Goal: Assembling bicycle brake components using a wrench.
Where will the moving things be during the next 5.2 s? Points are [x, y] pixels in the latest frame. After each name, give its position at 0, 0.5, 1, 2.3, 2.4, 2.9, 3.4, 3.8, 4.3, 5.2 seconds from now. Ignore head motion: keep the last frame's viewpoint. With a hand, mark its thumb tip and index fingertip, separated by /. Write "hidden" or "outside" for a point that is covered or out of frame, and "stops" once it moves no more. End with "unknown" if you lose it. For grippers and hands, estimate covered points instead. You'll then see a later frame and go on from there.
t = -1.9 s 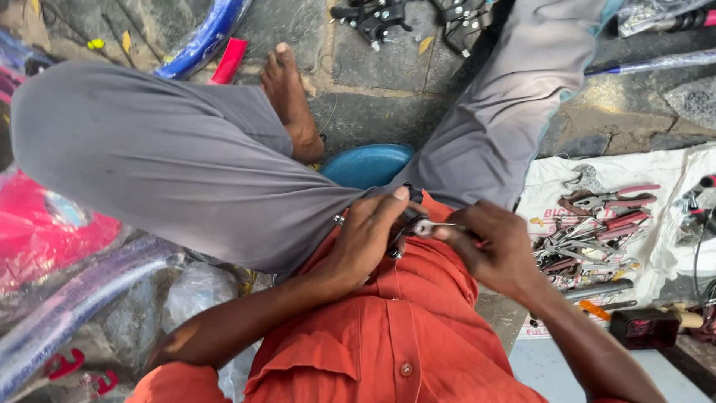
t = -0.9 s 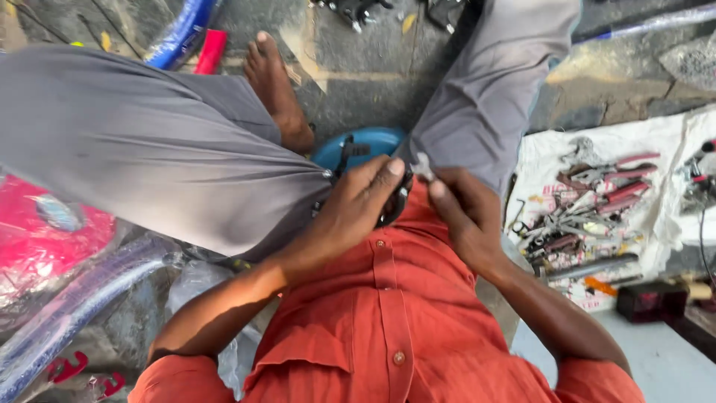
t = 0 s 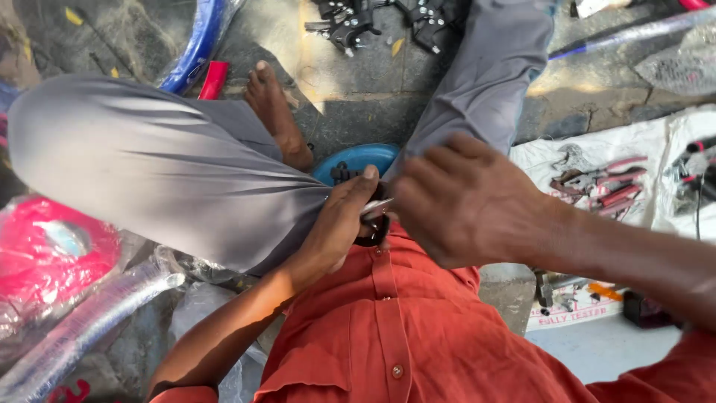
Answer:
small silver open-end wrench: [386, 205] [422, 212] [430, 192] [427, 137] [420, 140] [435, 181] [431, 186] [427, 184] [436, 196] [419, 165]
black caliper brake: [373, 218] [392, 208] [409, 195] [405, 201] [403, 205] [408, 202] [405, 199] [409, 205] [410, 200] [407, 192]
left hand: [382, 174]/[402, 199] [375, 183]/[407, 185] [385, 161]/[415, 166] [377, 165]/[411, 180] [378, 163]/[411, 188] [386, 166]/[420, 176] [381, 172]/[414, 182] [386, 172]/[415, 182] [385, 166]/[416, 175] [396, 158]/[420, 186]
right hand: [413, 221]/[414, 204] [413, 219]/[416, 198] [415, 193]/[422, 181] [434, 169]/[417, 165] [434, 175]/[415, 174] [475, 150]/[444, 144] [447, 198]/[429, 191] [460, 168]/[425, 167] [443, 190]/[443, 185] [443, 174]/[453, 156]

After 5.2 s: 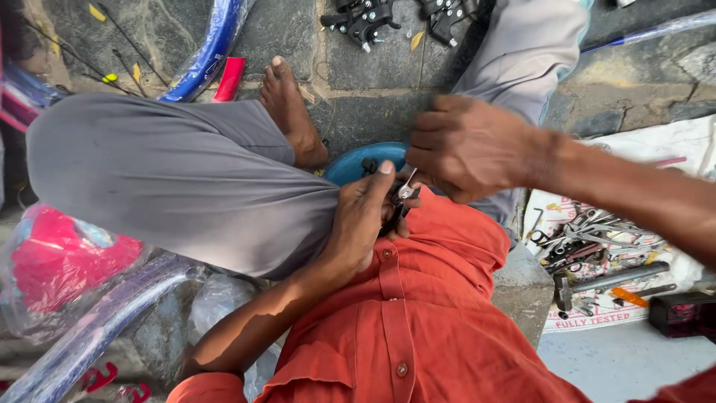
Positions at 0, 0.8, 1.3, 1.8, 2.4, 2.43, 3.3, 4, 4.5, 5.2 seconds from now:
small silver open-end wrench: [415, 171] outside [524, 12] [516, 29] outside outside [454, 115] [546, 111] [530, 155] [542, 138]
black caliper brake: [396, 201] [366, 40] [287, 44] stops
black caliper brake: hidden outside outside outside [483, 103] [475, 110] [405, 124] [405, 146] [400, 144] [432, 171]
left hand: [389, 166]/[415, 192] [370, 59]/[367, 35] [351, 17]/outside outside [435, 77]/[453, 86] [431, 85]/[454, 90] [409, 151]/[437, 120] [421, 186]/[425, 101] [420, 187]/[432, 124] [434, 226]/[450, 148]
right hand: [439, 179]/[448, 161] [537, 1]/[527, 27] [527, 11]/[502, 26] [510, 27]/[487, 40] outside/[511, 25] outside/[511, 28] [448, 124]/[443, 125] [549, 114]/[518, 115] [518, 142]/[484, 138] [522, 104]/[539, 90]

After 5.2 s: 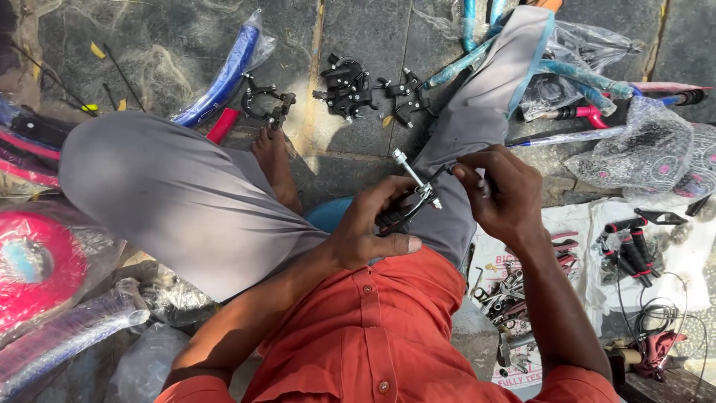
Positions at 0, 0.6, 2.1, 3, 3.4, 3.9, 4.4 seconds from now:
small silver open-end wrench: [486, 185] [498, 198] [505, 190] [489, 184] [470, 176] [447, 181] [463, 171]
black caliper brake: [415, 199] [418, 210] [424, 216] [421, 209] [415, 191] stops
left hand: [414, 247]/[422, 188] [417, 254]/[425, 190] [419, 260]/[426, 202] [421, 253]/[426, 202] [422, 224]/[428, 185] [418, 223]/[418, 215] [418, 225]/[431, 199]
right hand: [472, 160]/[482, 152] [467, 179]/[467, 173] [468, 177]/[488, 200] [475, 173]/[480, 173] [505, 171]/[475, 167] [468, 194]/[454, 185] [483, 187]/[446, 173]

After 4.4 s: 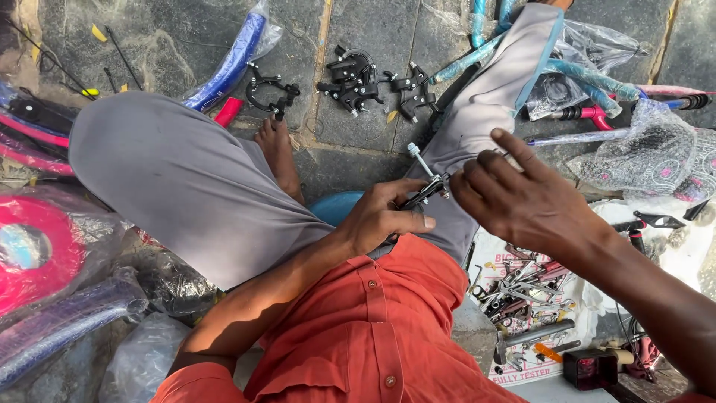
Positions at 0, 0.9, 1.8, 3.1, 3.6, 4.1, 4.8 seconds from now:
small silver open-end wrench: [475, 170] [463, 193] [461, 190] [459, 200] [450, 227] [470, 187] [454, 187]
black caliper brake: [425, 191] [430, 201] [431, 197] [425, 199] [441, 209] [422, 206] [386, 183]
left hand: [428, 222]/[440, 197] [429, 234]/[434, 214] [429, 232]/[442, 199] [427, 232]/[443, 189] [439, 258]/[445, 176] [418, 269]/[427, 169] [377, 173]/[398, 172]
right hand: [494, 187]/[458, 171] [476, 202]/[460, 189] [475, 197]/[461, 183] [446, 203]/[451, 193] [459, 220]/[442, 237] [473, 181]/[441, 186] [458, 185]/[453, 169]

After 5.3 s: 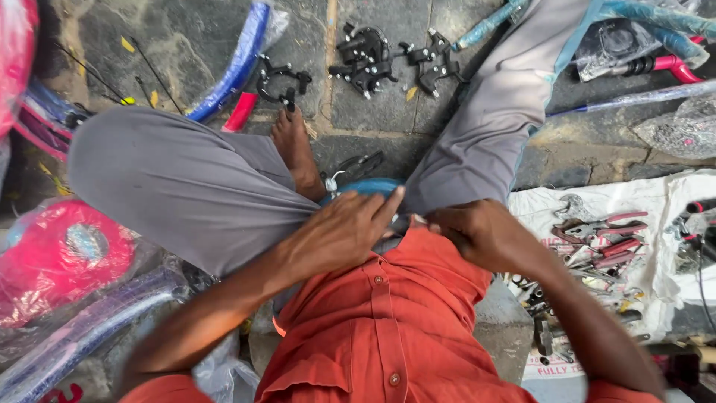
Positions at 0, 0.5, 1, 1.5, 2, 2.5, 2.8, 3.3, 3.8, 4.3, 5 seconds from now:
small silver open-end wrench: [432, 225] [420, 205] [456, 190] [429, 214] [455, 226] [434, 229] [453, 202] [428, 216] [432, 227] [418, 222] [421, 204]
black caliper brake: [364, 179] [393, 187] [386, 203] [393, 222] [394, 233] [394, 238] [399, 236] [397, 236] [405, 239] [383, 226] [387, 218]
left hand: [405, 217]/[392, 156] [406, 220]/[399, 164] [416, 247]/[393, 182] [409, 247]/[406, 215] [382, 188]/[414, 206] [392, 193]/[419, 218] [389, 197]/[417, 221] [389, 203]/[417, 222] [396, 206]/[424, 225] [371, 197]/[405, 211] [381, 187]/[405, 204]
right hand: [442, 206]/[434, 200] [423, 215]/[412, 216] [467, 201]/[452, 178] [421, 223]/[413, 199] [429, 226]/[432, 201] [416, 231]/[422, 222] [443, 215]/[449, 202] [447, 219]/[422, 215] [456, 215]/[419, 214] [415, 234]/[421, 231] [417, 230]/[441, 225]

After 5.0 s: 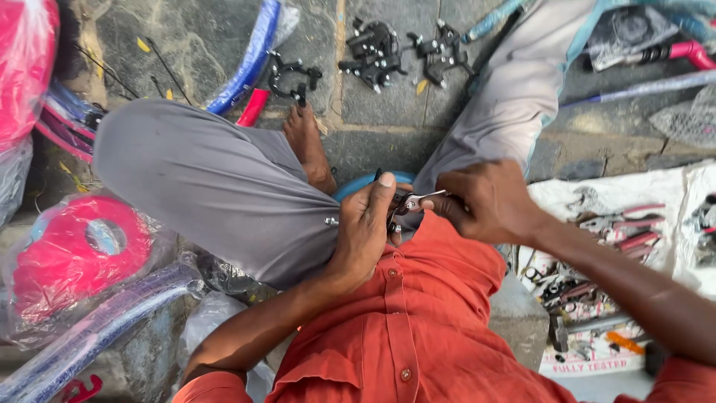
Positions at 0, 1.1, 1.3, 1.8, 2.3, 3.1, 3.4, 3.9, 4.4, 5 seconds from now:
small silver open-end wrench: [432, 195] [430, 164] [466, 155] [409, 228] [408, 243] [406, 216] [404, 214] [406, 211] [398, 217] [405, 211]
black caliper brake: [397, 208] [405, 190] [393, 199] [361, 211] [372, 222] [375, 220] [380, 215] [377, 216] [373, 223] [377, 219]
left hand: [391, 177]/[416, 194] [411, 200]/[404, 165] [395, 191]/[407, 192] [380, 186]/[391, 204] [373, 189]/[387, 206] [354, 182]/[383, 195] [364, 184]/[392, 195] [366, 190]/[393, 191] [370, 196]/[383, 193] [356, 185]/[390, 190]
right hand: [428, 221]/[452, 216] [437, 165]/[422, 178] [458, 171]/[449, 167] [417, 226]/[411, 245] [400, 229]/[396, 254] [392, 225]/[393, 204] [391, 217]/[397, 199] [393, 212]/[391, 193] [393, 217]/[391, 200] [394, 215]/[396, 200]

